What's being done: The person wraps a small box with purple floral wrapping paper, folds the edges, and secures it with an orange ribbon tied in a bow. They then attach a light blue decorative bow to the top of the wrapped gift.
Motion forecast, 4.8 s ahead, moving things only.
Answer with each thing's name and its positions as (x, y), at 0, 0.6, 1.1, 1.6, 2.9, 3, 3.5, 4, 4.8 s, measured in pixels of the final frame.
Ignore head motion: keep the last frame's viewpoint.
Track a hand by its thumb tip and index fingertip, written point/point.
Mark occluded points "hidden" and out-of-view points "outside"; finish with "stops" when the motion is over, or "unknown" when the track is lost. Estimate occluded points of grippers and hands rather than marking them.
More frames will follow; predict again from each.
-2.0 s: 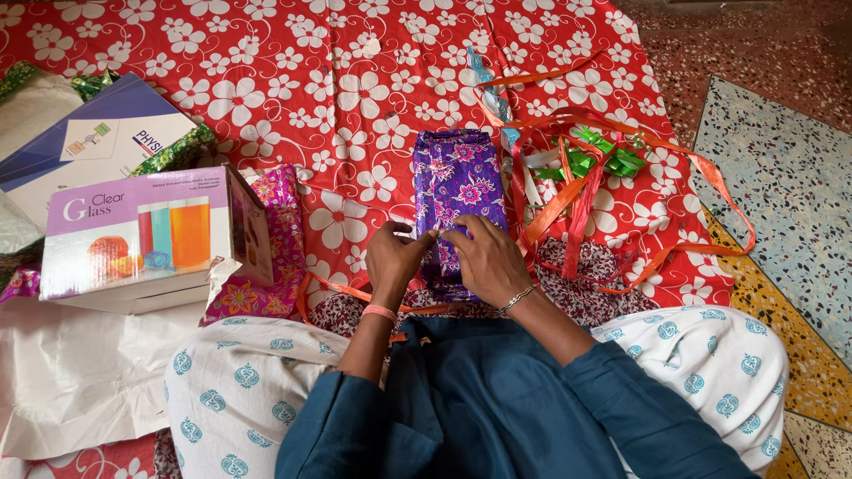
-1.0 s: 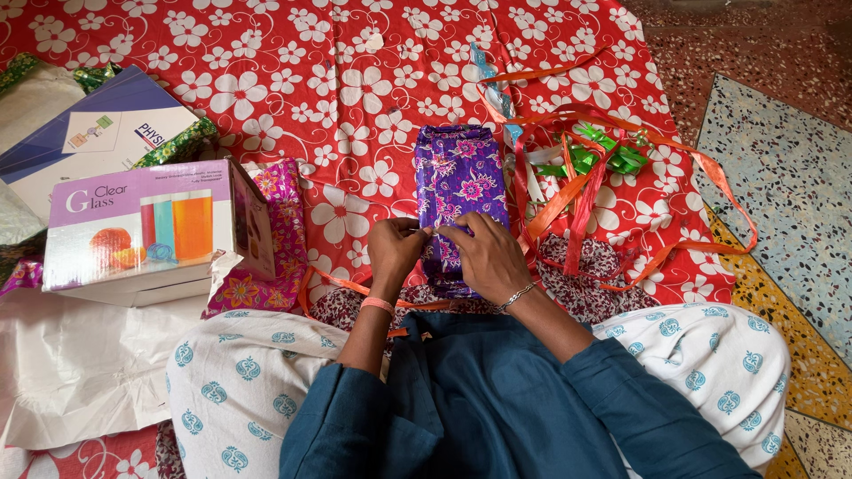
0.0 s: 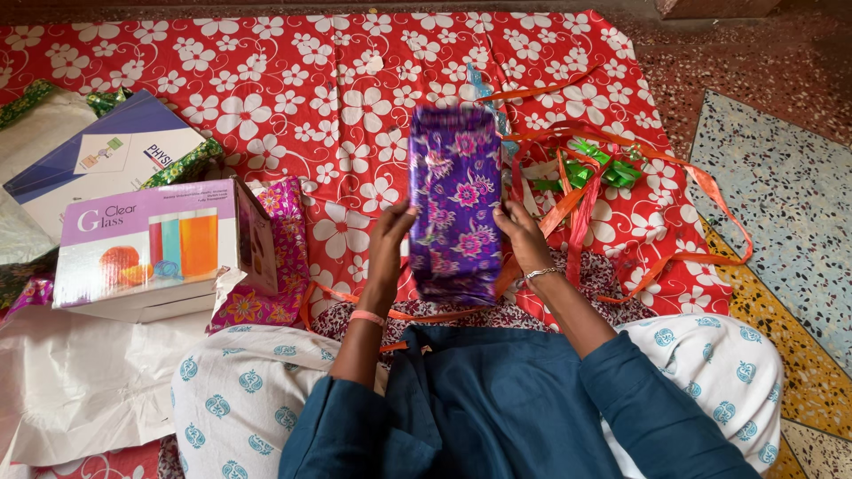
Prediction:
left hand: (411, 210)/(410, 201) (417, 213)/(392, 185) (423, 226)/(403, 193) (418, 225)/(393, 191) (455, 218)/(452, 197) (453, 212)/(454, 194) (456, 213)/(455, 190) (448, 211)/(444, 181) (467, 220)/(457, 182)
right hand: (496, 210)/(489, 211) (519, 197)/(514, 177) (516, 202)/(549, 138) (491, 202)/(499, 170) (466, 213)/(468, 202) (466, 208)/(470, 203) (502, 183)/(503, 184) (489, 222)/(492, 215) (493, 217)/(494, 206)

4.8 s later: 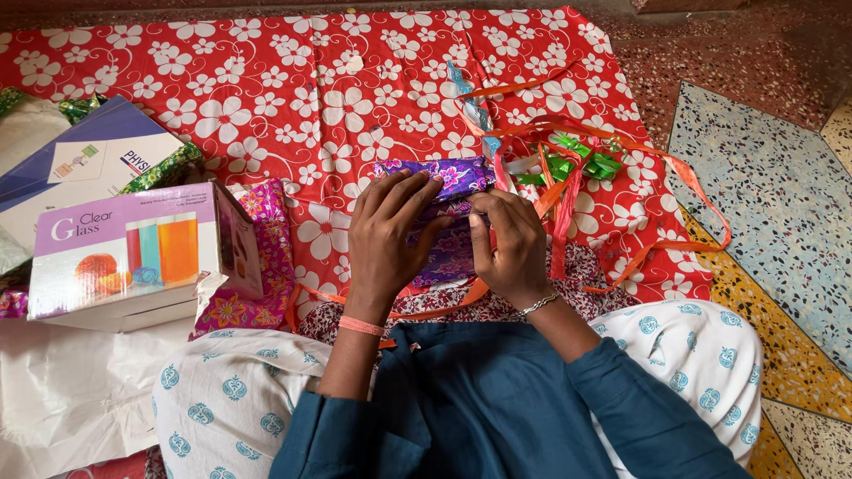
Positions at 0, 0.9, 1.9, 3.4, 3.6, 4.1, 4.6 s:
box wrapped in purple floral paper: (439, 217) (439, 217) (441, 214) (440, 214) (440, 214) (432, 215) (426, 193)
left hand: (448, 218)/(436, 180) (447, 215)/(442, 185) (446, 188)/(435, 187) (444, 212)/(440, 176) (444, 208)/(439, 176) (425, 209)/(418, 176) (402, 202)/(327, 162)
right hand: (474, 215)/(475, 204) (460, 202)/(460, 193) (458, 225)/(453, 209) (456, 211)/(458, 194) (456, 208)/(455, 193) (460, 235)/(507, 152) (453, 237)/(466, 192)

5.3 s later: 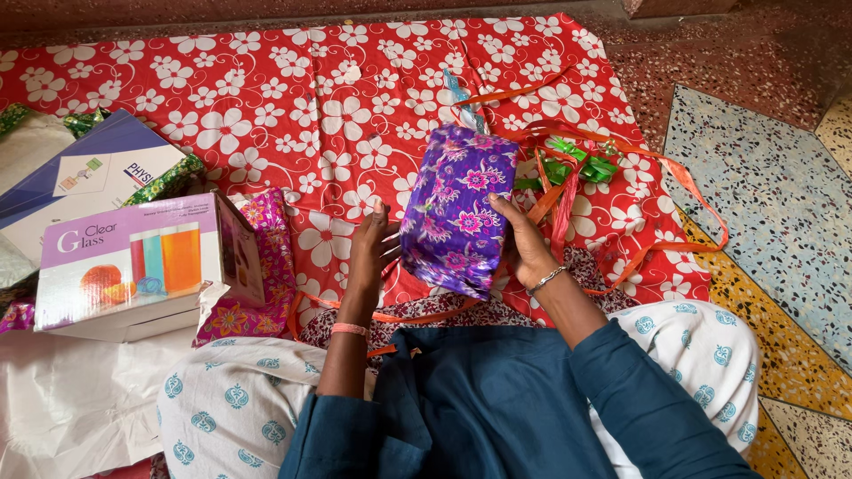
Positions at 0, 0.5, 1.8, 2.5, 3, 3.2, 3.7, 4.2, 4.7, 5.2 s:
box wrapped in purple floral paper: (458, 210) (470, 183) (449, 215) (446, 212) (448, 212) (449, 213) (443, 210) stops
left hand: (377, 207)/(392, 215) (459, 243)/(431, 224) (431, 243)/(418, 184) (444, 238)/(444, 197) (443, 222)/(443, 197) (443, 220)/(446, 201) (434, 224)/(456, 198) (436, 226)/(460, 204) (431, 225)/(460, 200) (445, 215)/(449, 198)
right hand: (493, 199)/(484, 198) (502, 201)/(483, 198) (475, 209)/(504, 161) (464, 217)/(462, 199) (470, 210)/(487, 175) (473, 210)/(486, 173) (474, 203)/(473, 196) (471, 196)/(476, 194) (518, 157)/(520, 158) (474, 199)/(470, 187)

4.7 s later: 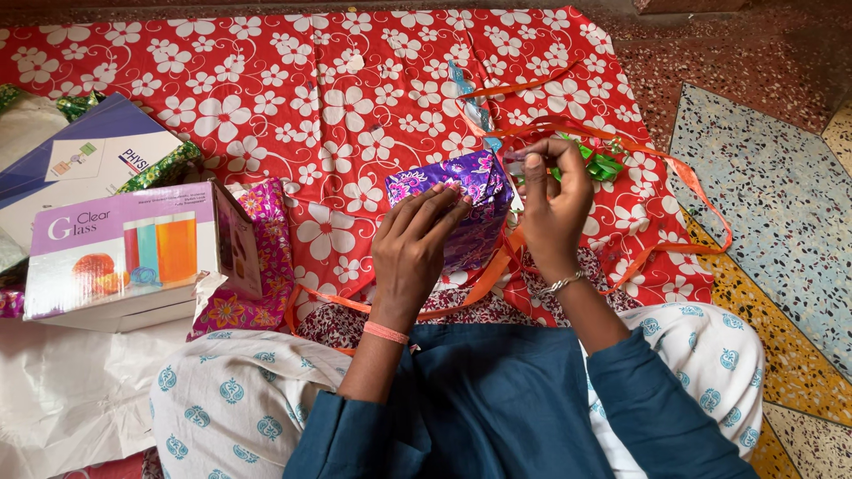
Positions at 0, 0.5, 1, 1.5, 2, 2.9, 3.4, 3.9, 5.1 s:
box wrapped in purple floral paper: (453, 206) (448, 204) (450, 204) (451, 206) (449, 203) (449, 202) (447, 203) (446, 203) (458, 172)
left hand: (436, 220)/(467, 196) (452, 210)/(457, 193) (447, 213)/(457, 199) (452, 210)/(458, 199) (448, 210)/(457, 192) (452, 204)/(443, 171) (446, 204)/(446, 181) (447, 206)/(446, 184) (416, 209)/(370, 184)
right hand: (529, 153)/(530, 154) (483, 195)/(479, 183) (473, 204)/(473, 193) (468, 200)/(473, 189) (484, 211)/(472, 202) (472, 208)/(469, 190) (478, 208)/(470, 192) (478, 210)/(469, 195) (471, 215)/(521, 163)

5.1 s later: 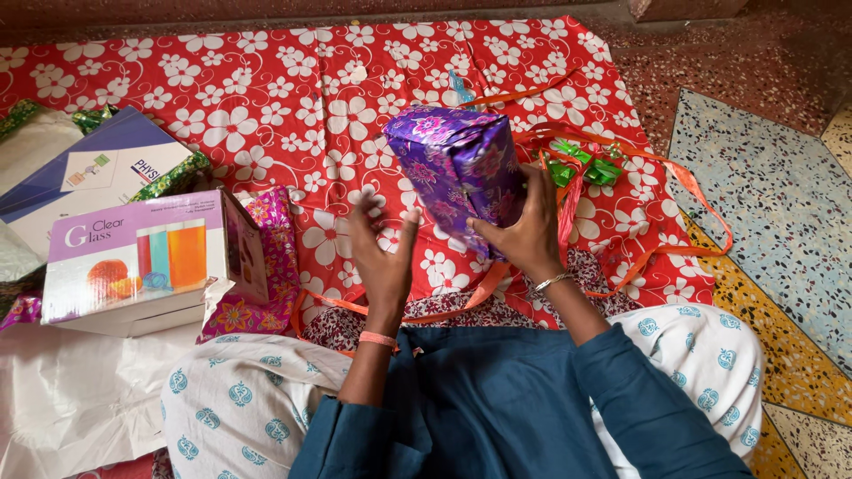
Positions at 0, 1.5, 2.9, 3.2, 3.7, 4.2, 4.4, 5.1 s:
box wrapped in purple floral paper: (457, 177) (442, 217) (425, 225) (400, 210) (418, 211) (424, 218) (423, 220) (416, 217)
left hand: (417, 212)/(371, 190) (392, 216)/(412, 212) (365, 217)/(387, 229) (367, 221)/(380, 237) (413, 231)/(407, 232) (424, 236)/(428, 256) (428, 243)/(430, 267) (371, 225)/(359, 231)
right hand: (470, 219)/(518, 167) (483, 217)/(472, 216) (473, 263)/(464, 185) (489, 205)/(487, 187) (459, 221)/(463, 208) (458, 226)/(470, 210) (457, 227)/(475, 208) (464, 230)/(475, 202)

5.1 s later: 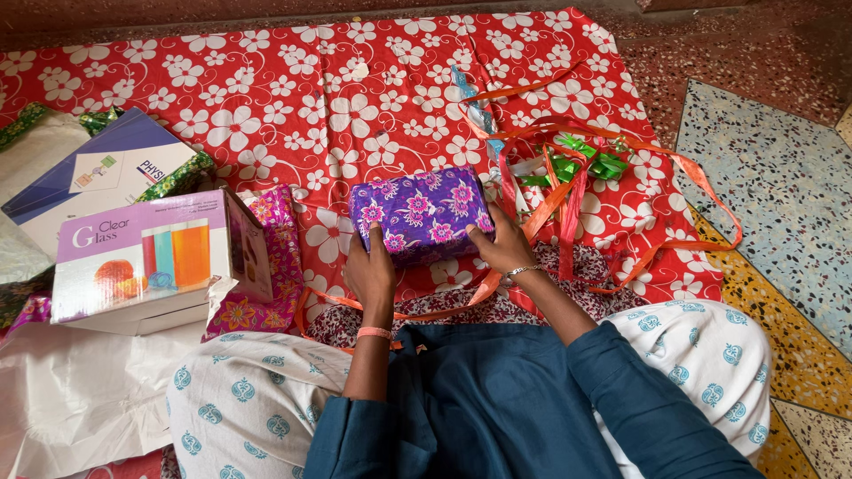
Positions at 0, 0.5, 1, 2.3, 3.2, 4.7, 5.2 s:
orange satin ribbon: (538, 218) (538, 218) (533, 244) (394, 233) (377, 112) (365, 128) (360, 151)
left hand: (375, 225)/(364, 230) (388, 234)/(349, 236) (412, 233)/(363, 217) (351, 215)/(354, 206) (381, 201)/(352, 178) (311, 191)/(332, 190) (380, 201)/(398, 211)
right hand: (469, 229)/(480, 200) (470, 229)/(490, 199) (525, 214)/(536, 202) (472, 245)/(465, 229) (519, 202)/(505, 208) (574, 171)/(574, 175) (457, 230)/(459, 195)

